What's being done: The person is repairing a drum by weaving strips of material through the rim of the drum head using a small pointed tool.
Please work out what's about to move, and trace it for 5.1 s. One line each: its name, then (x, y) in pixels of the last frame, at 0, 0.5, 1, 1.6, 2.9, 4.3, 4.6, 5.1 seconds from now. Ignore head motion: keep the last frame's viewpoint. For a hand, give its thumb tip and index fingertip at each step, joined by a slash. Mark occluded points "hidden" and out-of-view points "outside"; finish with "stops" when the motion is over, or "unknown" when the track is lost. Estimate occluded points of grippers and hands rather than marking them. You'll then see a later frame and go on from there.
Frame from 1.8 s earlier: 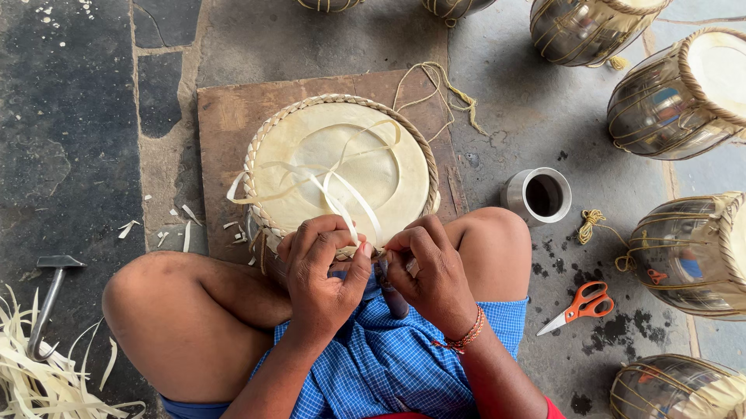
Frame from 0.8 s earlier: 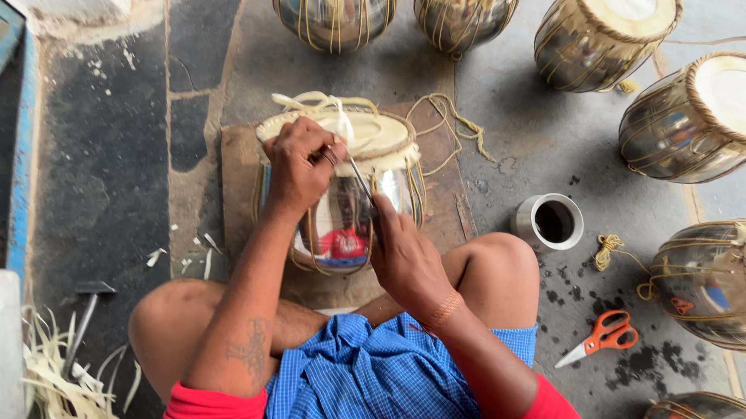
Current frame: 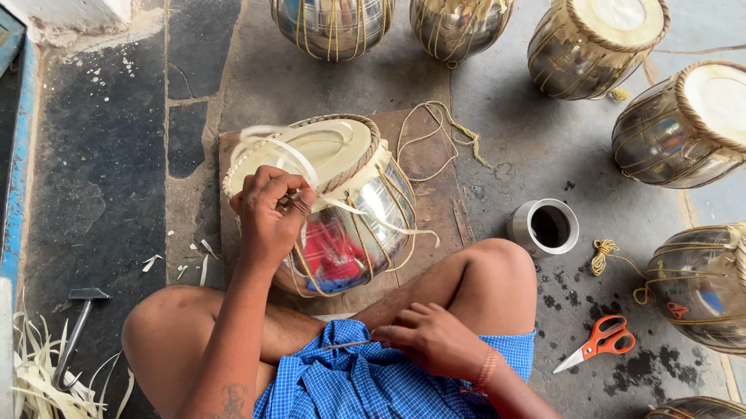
steel drum with cream hide head and braided rim: (324, 204) (315, 203) (318, 209) (329, 215) (321, 203) (335, 186) (344, 180) (339, 191)
awl with dark wooden handle: (379, 340) (395, 337) stops
long cream hide strip: (385, 225) (348, 264) (394, 315) (409, 331) (389, 313) (437, 347) (419, 338) (455, 337)
long cream hide strip: (297, 155) (310, 162) (314, 162) (365, 184) (297, 79) stops
left hand: (315, 193)/(308, 189) (332, 196)/(317, 194) (339, 208)/(328, 202) (376, 238)/(377, 219) (326, 181)/(316, 176) (347, 182)/(341, 171) (358, 162)/(352, 155) (352, 147)/(343, 147)
right hand: (397, 353)/(376, 336) (367, 288)/(368, 280) (375, 255)/(375, 243) (376, 214)/(368, 190) (398, 355)/(400, 350) (371, 226)/(391, 232) (363, 206)/(382, 215) (416, 338)/(411, 325)

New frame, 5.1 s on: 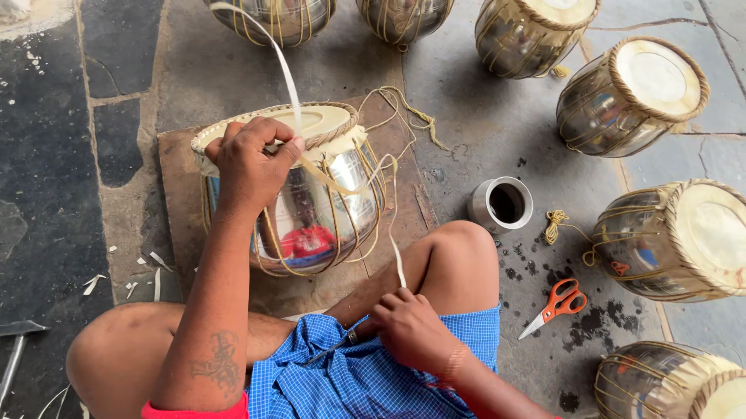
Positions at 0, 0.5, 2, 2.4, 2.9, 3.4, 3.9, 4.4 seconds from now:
steel drum with cream hide head and braided rim: (291, 189) (285, 189) (272, 175) (272, 175) (277, 177) (287, 226) (289, 236) (283, 236)
awl with dark wooden handle: (361, 332) (398, 254) (369, 206) (371, 192) (361, 241) (369, 331) stops
long cream hide strip: (282, 58) (282, 58) (282, 58) (282, 58) (282, 58) (359, 330) (360, 294) (299, 284)
left hand: (301, 142)/(291, 142) (299, 152)/(278, 140) (322, 170)/(278, 150) (322, 172)/(278, 154) (311, 168)/(294, 163) (328, 278)/(335, 270) (324, 264)/(315, 261) (338, 284)/(328, 268)
right hand: (381, 327)/(376, 315) (392, 281)/(399, 243) (368, 226)/(364, 180) (365, 209)/(358, 162) (372, 227)/(336, 238) (379, 287)/(354, 304) (406, 305)/(397, 305) (336, 287)/(334, 267)

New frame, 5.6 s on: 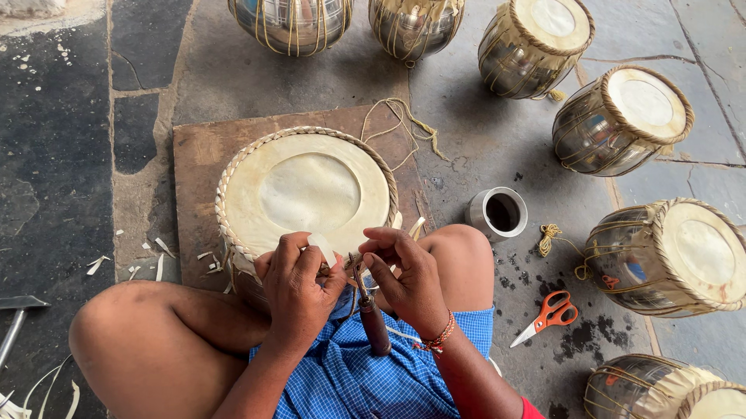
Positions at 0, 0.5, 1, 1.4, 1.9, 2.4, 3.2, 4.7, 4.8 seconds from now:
steel drum with cream hide head and braided rim: (307, 213) (309, 212) (309, 211) (308, 210) (310, 211) (297, 201) (307, 196) (312, 191) (312, 189)
awl with dark wooden handle: (372, 320) (372, 320) (372, 320) (372, 320) (372, 320) (369, 290) (358, 320) stops
long cream hide strip: (323, 249) (323, 250) (322, 247) (320, 246) (329, 255) (327, 194) (345, 235) (401, 232) (403, 228)
left hand: (342, 260)/(322, 264) (350, 265)/(335, 265) (347, 264)/(334, 262) (344, 260)/(331, 261) (359, 265)/(346, 256) (347, 230)/(335, 206) (340, 251)/(346, 240) (344, 239)/(341, 223) (344, 233)/(344, 219)
right hand: (366, 258)/(368, 233) (362, 259)/(365, 231) (364, 259)/(366, 232) (362, 259)/(365, 233) (370, 254)/(373, 226) (359, 300)/(352, 268) (367, 266)/(373, 258) (393, 278)/(401, 269) (380, 289)/(388, 278)

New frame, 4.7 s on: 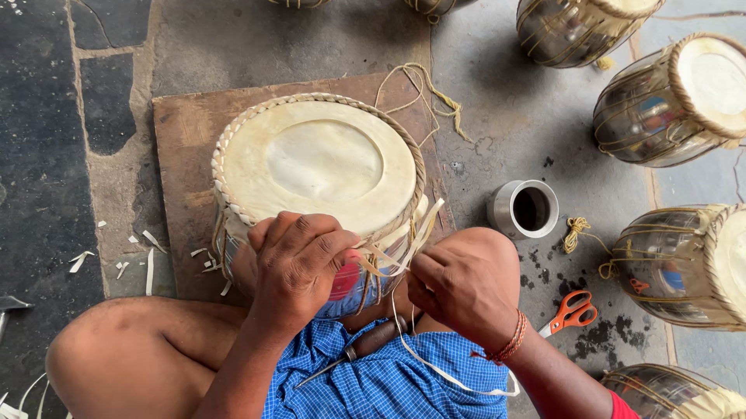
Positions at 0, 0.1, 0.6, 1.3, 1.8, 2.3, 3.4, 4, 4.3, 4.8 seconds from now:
steel drum with cream hide head and braided rim: (318, 196) (317, 193) (311, 194) (278, 204) (337, 199) (306, 202) (306, 198) (318, 209) stops
awl with dark wooden handle: (368, 342) (368, 342) (357, 346) (581, 245) (547, 210) (518, 198) (275, 243) (329, 256) stops
long cream hide strip: (437, 370) (437, 370) (437, 370) (437, 370) (437, 370) (437, 370) (437, 370) (346, 318) (331, 327) (331, 354)
long cream hide strip: (417, 239) (421, 235) (341, 317) stops
left hand: (356, 253)/(354, 237) (356, 247)/(357, 233) (343, 229)/(337, 201) (303, 276)/(283, 268) (358, 301)/(355, 292) (309, 265)/(302, 253) (296, 267)/(289, 245) (325, 307)/(311, 305) (320, 308)/(309, 315) (323, 369)/(321, 370)
right hand: (408, 290)/(418, 281) (393, 302)/(403, 291) (374, 345)/(370, 330) (580, 256)/(597, 243) (543, 214)/(564, 199) (591, 160)/(573, 140) (307, 199)/(301, 189) (361, 299)/(366, 272) (337, 298)/(333, 291) (340, 362)/(342, 336)

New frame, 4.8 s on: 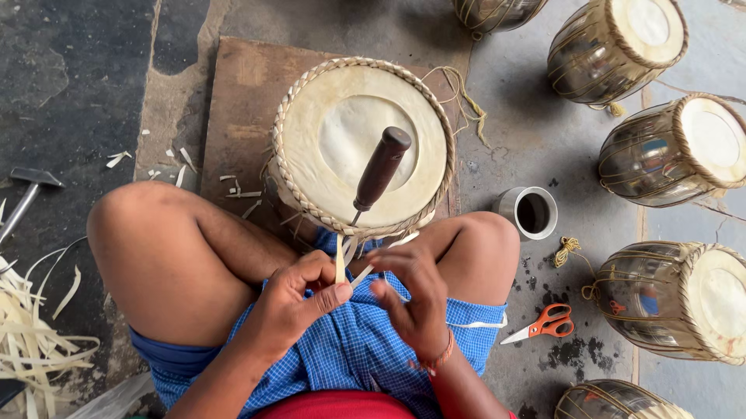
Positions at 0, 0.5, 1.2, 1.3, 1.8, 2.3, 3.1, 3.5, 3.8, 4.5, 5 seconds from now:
long cream hide strip: (356, 277) (327, 303) (322, 291) (356, 285) (246, 348) (224, 387) (268, 354) (282, 354) (272, 353) (244, 357) (241, 351)
left hand: (345, 290)/(341, 294) (283, 272)/(284, 281) (263, 266)/(259, 274) (256, 263)/(254, 271) (342, 340)/(367, 304) (371, 315)/(372, 326) (379, 321)/(384, 297) (377, 318)/(381, 290) (367, 303)/(368, 289) (346, 276)/(350, 259) (337, 250)/(337, 242)
right hand: (366, 282)/(373, 260) (383, 317)/(378, 312) (461, 315)/(455, 319) (520, 288)/(515, 286) (395, 332)/(394, 323) (442, 302)/(438, 306) (393, 316)/(395, 308) (386, 310)/(390, 304) (371, 306)/(376, 298) (350, 279)/(352, 271) (358, 273)/(359, 265)

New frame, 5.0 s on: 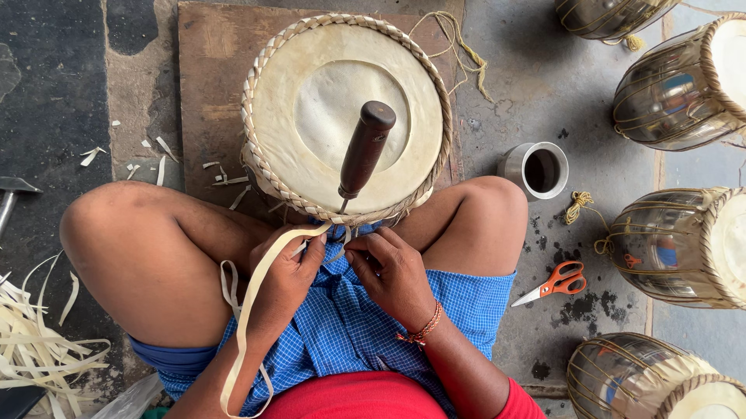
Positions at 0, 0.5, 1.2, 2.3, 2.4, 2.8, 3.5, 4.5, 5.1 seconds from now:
awl with dark wooden handle: (364, 154) (364, 154) (364, 154) (386, 285) (399, 260) stops
long cream hide strip: (241, 338) (243, 337) (243, 328) (281, 303) (292, 313) (398, 158) (387, 165) (482, 133) (522, 39)
left hand: (324, 234)/(325, 225) (333, 238)/(336, 234) (331, 234)/(325, 223) (347, 225)/(338, 195) (337, 226)/(337, 199) (336, 229)/(332, 204) (331, 228)/(336, 202) (342, 221)/(337, 206) (349, 234)/(349, 214)
right hand: (349, 256)/(350, 247) (340, 241)/(341, 226) (385, 177)/(415, 136) (381, 304)/(367, 274) (380, 281)/(377, 255) (526, 122)/(501, 114) (429, 128)/(431, 122) (352, 228)/(358, 195) (469, 47)/(461, 88)

